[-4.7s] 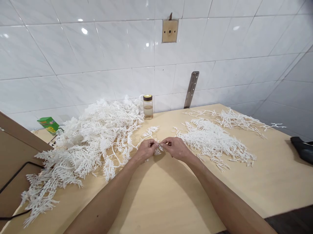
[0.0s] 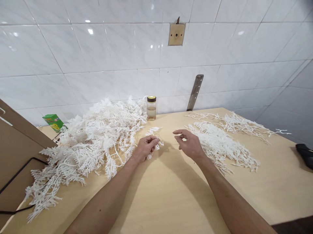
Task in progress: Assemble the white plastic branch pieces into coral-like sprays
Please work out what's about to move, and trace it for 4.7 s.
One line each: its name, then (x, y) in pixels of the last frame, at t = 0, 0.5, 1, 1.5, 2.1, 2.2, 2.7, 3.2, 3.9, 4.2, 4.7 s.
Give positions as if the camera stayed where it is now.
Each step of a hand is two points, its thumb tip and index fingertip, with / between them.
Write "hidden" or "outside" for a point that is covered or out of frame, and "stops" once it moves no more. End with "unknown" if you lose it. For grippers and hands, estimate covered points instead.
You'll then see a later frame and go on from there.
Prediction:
small white plastic sprig: (157, 146) (158, 146) (157, 146) (159, 145) (161, 143) (161, 143) (162, 146) (163, 147) (165, 148) stops
left hand: (160, 139)/(158, 143) (161, 139)/(159, 145) (159, 139)/(156, 144) (161, 144)/(160, 140) (162, 145)/(160, 138) (162, 145)/(160, 138) (163, 147)/(163, 147) (163, 145)/(160, 149) (166, 146)/(162, 151) stops
right hand: (177, 137)/(175, 135) (164, 145)/(163, 145) (163, 146)/(164, 150) (185, 135)/(187, 135) (166, 144)/(167, 148) (165, 144)/(166, 146) (164, 146)/(164, 147) (167, 145)/(168, 149) (170, 144)/(170, 145) (168, 146)/(169, 149) (170, 147)/(168, 149)

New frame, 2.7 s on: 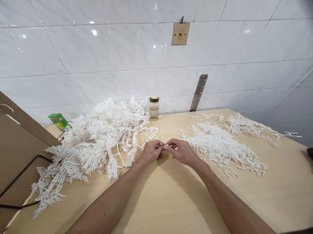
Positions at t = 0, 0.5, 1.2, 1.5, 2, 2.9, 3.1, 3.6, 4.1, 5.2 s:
right hand: (166, 147)/(166, 148) (169, 146)/(171, 150) (172, 145)/(172, 146) (171, 147)/(171, 150) (172, 148)/(171, 150) (169, 144)/(169, 148) stops

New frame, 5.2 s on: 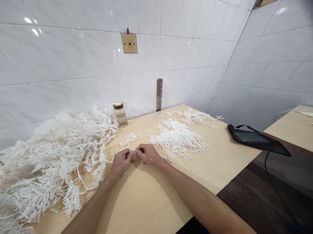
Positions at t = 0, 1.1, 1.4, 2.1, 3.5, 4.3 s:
right hand: (137, 152)/(137, 155) (137, 153)/(137, 156) (137, 153)/(137, 156) (139, 148)/(140, 150) (146, 142)/(147, 143) (135, 153)/(135, 156)

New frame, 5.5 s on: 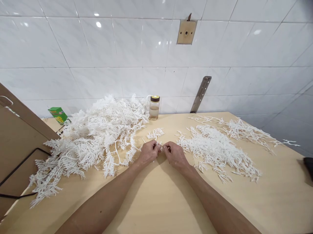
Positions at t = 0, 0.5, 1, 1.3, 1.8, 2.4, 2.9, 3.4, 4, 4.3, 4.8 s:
branching white plastic spray: (143, 142) (143, 142) (143, 142) (143, 142) (143, 142) (143, 142) (143, 142) (147, 146) (161, 146) (161, 148) (162, 149)
left hand: (160, 146)/(158, 150) (160, 143)/(159, 148) (160, 144)/(158, 149) (159, 143)/(158, 148) (160, 142)/(159, 147) (159, 142)/(158, 147) (157, 139)/(156, 145) (169, 157)/(167, 160) (173, 158)/(177, 155) (153, 142)/(156, 142) (158, 143)/(161, 143)
right hand: (166, 146)/(164, 149) (171, 143)/(169, 142) (163, 147)/(162, 151) (169, 144)/(169, 147) (165, 145)/(163, 144) (173, 143)/(172, 146) (164, 148)/(160, 149) (181, 138)/(178, 140) (168, 143)/(168, 147) (168, 143)/(168, 148) (165, 144)/(164, 148)

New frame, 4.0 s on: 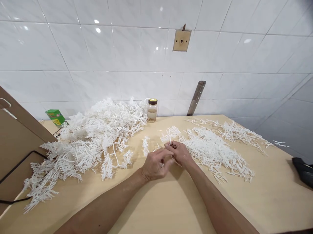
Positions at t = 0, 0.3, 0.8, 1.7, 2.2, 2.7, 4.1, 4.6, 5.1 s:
branching white plastic spray: (159, 148) (159, 150) (160, 151) (152, 155) (152, 155) (152, 155) (156, 162) stops
left hand: (170, 159)/(174, 156) (151, 144)/(154, 144) (156, 145)/(159, 145) (158, 139)/(154, 143) (157, 142)/(156, 140) (159, 142)/(155, 143) (162, 146)/(164, 146) (160, 145)/(158, 150) (160, 146)/(159, 149)
right hand: (166, 145)/(166, 149) (165, 145)/(165, 150) (163, 146)/(162, 150) (157, 154)/(157, 158) (157, 155)/(158, 160) (157, 155)/(158, 160) (164, 141)/(165, 147) (162, 146)/(165, 151) (161, 147)/(165, 151)

